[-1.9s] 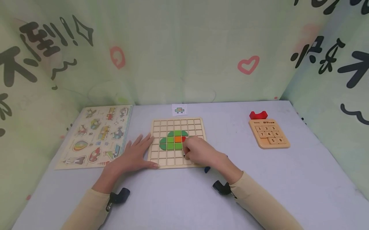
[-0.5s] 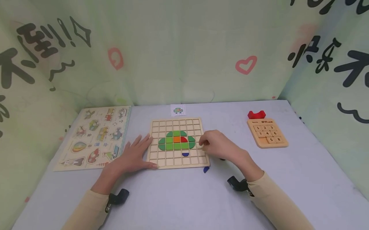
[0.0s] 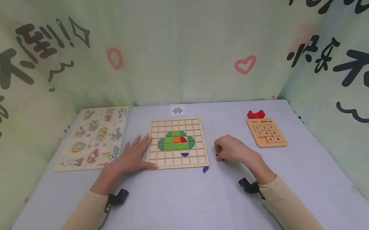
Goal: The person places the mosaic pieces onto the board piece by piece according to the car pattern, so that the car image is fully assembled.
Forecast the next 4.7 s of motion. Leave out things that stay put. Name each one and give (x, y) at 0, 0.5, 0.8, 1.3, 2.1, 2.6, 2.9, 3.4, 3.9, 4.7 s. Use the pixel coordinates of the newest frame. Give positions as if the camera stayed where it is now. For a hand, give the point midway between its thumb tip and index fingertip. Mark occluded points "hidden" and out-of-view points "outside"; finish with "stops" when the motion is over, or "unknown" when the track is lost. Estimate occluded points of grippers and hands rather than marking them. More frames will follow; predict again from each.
blue semicircle mosaic piece: (217, 155) (209, 152) (204, 150) (196, 147) (183, 151) stops
right hand: (221, 156) (220, 151) (213, 145) (201, 146) (189, 148) (189, 151) (190, 150) (203, 153) (209, 167) (211, 170)

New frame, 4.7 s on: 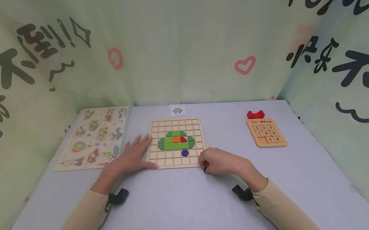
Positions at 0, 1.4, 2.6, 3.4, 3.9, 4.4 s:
blue semicircle mosaic piece: (205, 170) hidden (185, 157) (167, 155) stops
right hand: (210, 170) (210, 167) (191, 156) (174, 154) (176, 153) (188, 150)

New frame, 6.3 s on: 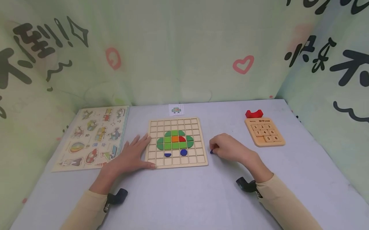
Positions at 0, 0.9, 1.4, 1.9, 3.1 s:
blue semicircle mosaic piece: (212, 152) (190, 147) (172, 148) (165, 152) (166, 152)
right hand: (217, 151) (195, 145) (179, 147) (173, 150) (173, 152)

